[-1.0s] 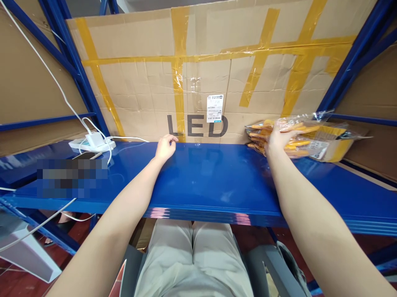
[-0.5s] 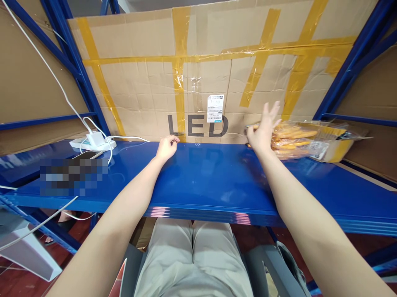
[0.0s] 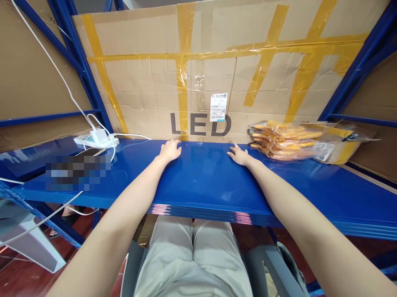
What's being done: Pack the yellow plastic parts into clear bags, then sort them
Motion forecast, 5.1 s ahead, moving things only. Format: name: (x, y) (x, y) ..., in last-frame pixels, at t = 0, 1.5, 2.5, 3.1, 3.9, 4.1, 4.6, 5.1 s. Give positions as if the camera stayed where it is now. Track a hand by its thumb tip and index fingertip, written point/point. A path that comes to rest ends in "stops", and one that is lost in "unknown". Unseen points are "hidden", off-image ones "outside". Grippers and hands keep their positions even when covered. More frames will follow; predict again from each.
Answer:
clear plastic bag with colorful strip: (290, 130) (290, 130) (290, 130) (288, 132) (249, 140) (240, 142) (206, 153) (211, 149)
left hand: (180, 147)/(181, 143) (136, 143)/(126, 138) (178, 155)/(180, 153) (178, 155)/(179, 152) (178, 155)/(179, 152) (178, 155)/(179, 152) (178, 156)/(179, 147) (178, 156)/(179, 147)
right hand: (227, 152)/(227, 149) (230, 153)/(227, 154) (262, 131)/(254, 131) (285, 132)/(268, 132) unknown

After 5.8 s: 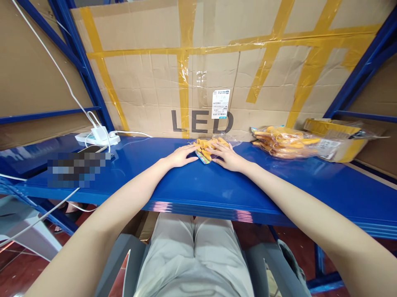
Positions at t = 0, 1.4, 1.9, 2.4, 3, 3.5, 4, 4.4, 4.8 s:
clear plastic bag with colorful strip: (210, 148) (216, 144) (217, 142) (221, 137) (218, 140) (216, 138) (217, 120) (217, 88) (201, 125)
bunch of yellow plastic T-handles: hidden hidden hidden hidden hidden hidden (221, 134) (223, 152) (223, 152)
left hand: (198, 157)/(200, 147) (211, 147)/(212, 146) (202, 142)/(205, 141) (209, 127)/(208, 124) (213, 138)/(212, 141) (208, 138)/(209, 138) (206, 120)/(209, 118) (195, 101)/(197, 84) (190, 121)/(191, 127)
right hand: (213, 159)/(205, 150) (221, 146)/(214, 145) (231, 139)/(230, 144) (233, 129)/(230, 127) (227, 133)/(225, 137) (224, 133)/(222, 140) (226, 99)/(226, 108) (243, 88)/(227, 85) (220, 131)/(217, 136)

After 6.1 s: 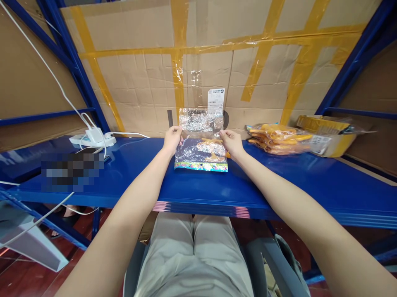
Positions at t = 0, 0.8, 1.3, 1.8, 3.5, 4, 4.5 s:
clear plastic bag with colorful strip: (201, 140) (195, 131) (213, 113) (216, 111) (117, 138) stops
left hand: (182, 127)/(182, 130) (170, 127)/(170, 129) (194, 129)/(191, 138) (215, 149)/(220, 128) (144, 150)/(149, 146) (137, 155)/(142, 146) (151, 150)/(155, 147)
right hand: (217, 128)/(218, 136) (213, 133)/(214, 138) (232, 121)/(228, 125) (232, 119)/(228, 123) (210, 142)/(206, 140) (209, 143)/(205, 142) (221, 133)/(219, 131)

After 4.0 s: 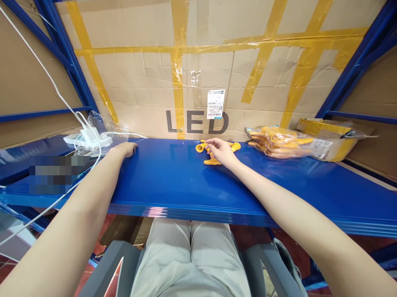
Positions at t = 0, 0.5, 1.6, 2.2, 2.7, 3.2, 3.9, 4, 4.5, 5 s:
clear plastic bag with colorful strip: (280, 137) (280, 137) (284, 137) (240, 128) (202, 142) (200, 142) (203, 136) (204, 133) (205, 121) (202, 112)
bunch of yellow plastic T-handles: hidden hidden hidden hidden hidden hidden hidden hidden (202, 130) (191, 137)
left hand: (134, 156)/(139, 147) (148, 151)/(153, 148) (183, 153)/(186, 153) (190, 153)/(190, 140) (194, 147)/(199, 137) (187, 148)/(181, 148) (189, 139)/(189, 141) (187, 135)/(188, 136) (191, 108)/(194, 106) (189, 95)/(190, 91)
right hand: (208, 146)/(204, 144) (221, 135)/(219, 133) (274, 135)/(259, 131) (244, 116)/(228, 126) (218, 128)/(210, 144) (202, 157)/(202, 136) (213, 130)/(207, 132) (213, 126)/(209, 128) (215, 99)/(215, 103) (207, 116)/(205, 117)

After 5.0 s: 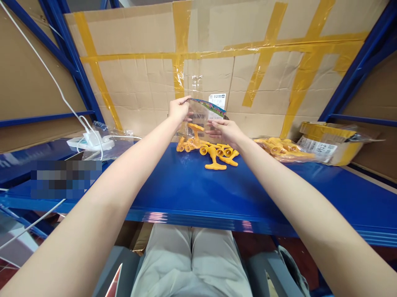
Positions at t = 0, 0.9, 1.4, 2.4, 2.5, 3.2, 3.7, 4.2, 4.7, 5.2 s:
clear plastic bag with colorful strip: (113, 144) (113, 144) (113, 144) (113, 144) (113, 144) (113, 144) (113, 144) (113, 144) (110, 144) (125, 143)
clear plastic bag with colorful strip: (203, 116) (199, 123) (196, 135) (206, 136) (207, 135) (199, 143) (188, 138) (190, 142) (202, 131) (200, 130)
left hand: (190, 100)/(192, 96) (181, 117)/(194, 133) (179, 121)/(184, 117) (188, 131)/(188, 131) (188, 130)/(188, 132) (179, 129)/(180, 132) (166, 127)/(168, 129) (166, 128)/(169, 131) (147, 148)/(130, 145) (146, 153)/(141, 152)
right hand: (209, 120)/(206, 121) (223, 122)/(222, 111) (224, 133)/(213, 115) (228, 125)/(228, 125) (230, 124)/(230, 125) (220, 128)/(220, 133) (205, 144)/(210, 150) (210, 141)/(213, 145) (221, 132)/(221, 136) (219, 125)/(219, 130)

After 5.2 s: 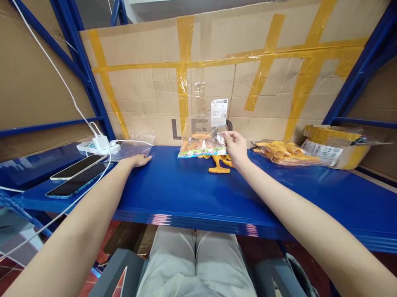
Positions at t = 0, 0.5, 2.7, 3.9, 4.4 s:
clear plastic bag with colorful strip: (203, 134) (202, 123) (137, 145) stops
left hand: (151, 157)/(146, 155) (155, 142)/(151, 131) (148, 155)/(145, 155) (142, 162)/(142, 162) (141, 158)/(141, 156)
right hand: (222, 130)/(222, 134) (210, 110)/(208, 114) (229, 152)/(221, 143) (219, 172)/(215, 161) (221, 162)/(221, 162)

